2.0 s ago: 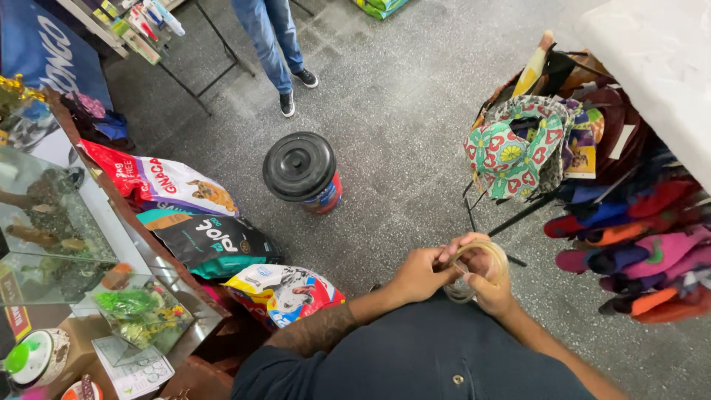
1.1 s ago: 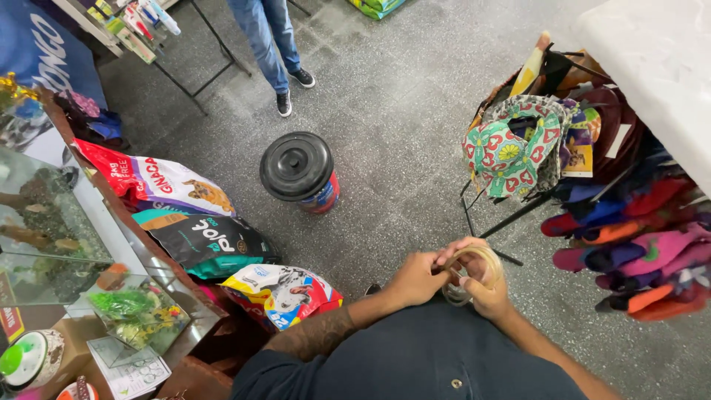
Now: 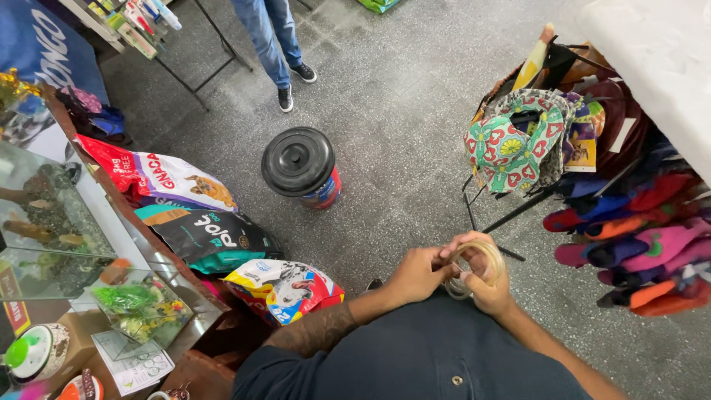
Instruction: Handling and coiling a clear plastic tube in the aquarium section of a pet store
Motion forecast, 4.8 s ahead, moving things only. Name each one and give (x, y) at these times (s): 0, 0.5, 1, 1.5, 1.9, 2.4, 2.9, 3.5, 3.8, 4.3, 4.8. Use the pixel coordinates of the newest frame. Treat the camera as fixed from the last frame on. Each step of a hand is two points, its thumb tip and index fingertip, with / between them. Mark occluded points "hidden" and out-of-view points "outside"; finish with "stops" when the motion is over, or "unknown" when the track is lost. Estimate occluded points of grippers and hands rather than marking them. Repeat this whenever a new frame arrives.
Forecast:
left hand: (460, 269)/(453, 268) (460, 270)/(448, 267) (460, 261)/(443, 270) (459, 259)/(448, 268) (456, 264)/(457, 259) (453, 259)/(454, 260) (447, 259)/(450, 256) (452, 271)/(455, 267) (449, 264)/(450, 257) (453, 261)/(456, 251) (453, 252)/(456, 255)
right hand: (456, 275)/(462, 240) (454, 275)/(458, 241) (457, 273)/(460, 240) (458, 269)/(466, 237) (462, 263)/(472, 239) (457, 270)/(467, 241) (457, 270)/(466, 245) (465, 271)/(471, 247) (458, 268)/(466, 246) (460, 254)/(465, 240) (464, 253)/(476, 239)

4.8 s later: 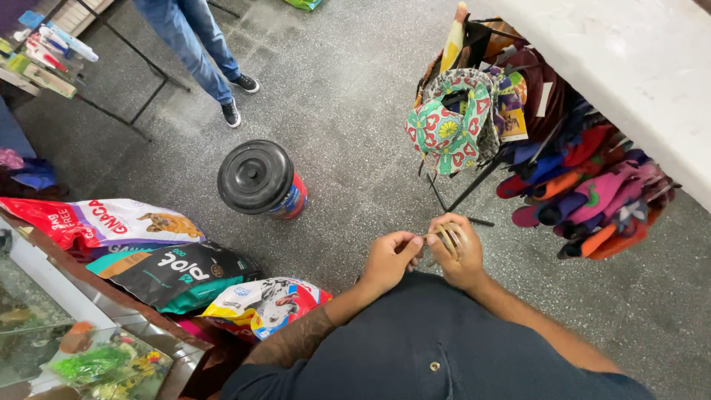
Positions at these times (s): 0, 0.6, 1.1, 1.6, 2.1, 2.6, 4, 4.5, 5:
left hand: (420, 238)/(424, 241) (420, 238)/(417, 252) (413, 234)/(414, 254) (408, 232)/(408, 250) (419, 237)/(418, 242) (420, 244)/(420, 238) (402, 231)/(408, 231) (414, 240)/(410, 234) (418, 241)/(414, 235)
right hand: (430, 238)/(439, 222) (429, 240)/(437, 221) (419, 249)/(431, 222) (414, 248)/(426, 220) (423, 241)/(435, 215) (428, 245)/(438, 214) stops

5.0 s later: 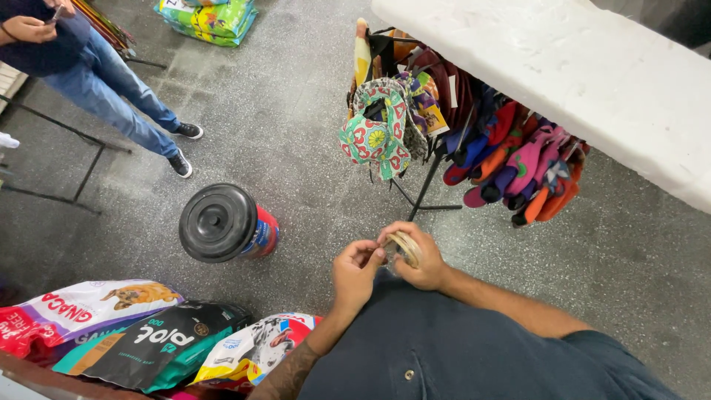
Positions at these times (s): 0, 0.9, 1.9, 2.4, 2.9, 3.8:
coiled clear plastic tube: (401, 250) (403, 253) (404, 260) (408, 251) (406, 241) (371, 232)
left hand: (383, 249)/(377, 244) (392, 256)/(381, 256) (403, 259)/(385, 254) (395, 250)/(382, 224) (388, 243)/(381, 227) (328, 260)/(325, 250)
right hand: (390, 257)/(385, 228) (387, 259)/(382, 231) (395, 275)/(372, 242) (391, 268)/(382, 227) (389, 260)/(381, 222) (374, 247)/(365, 229)

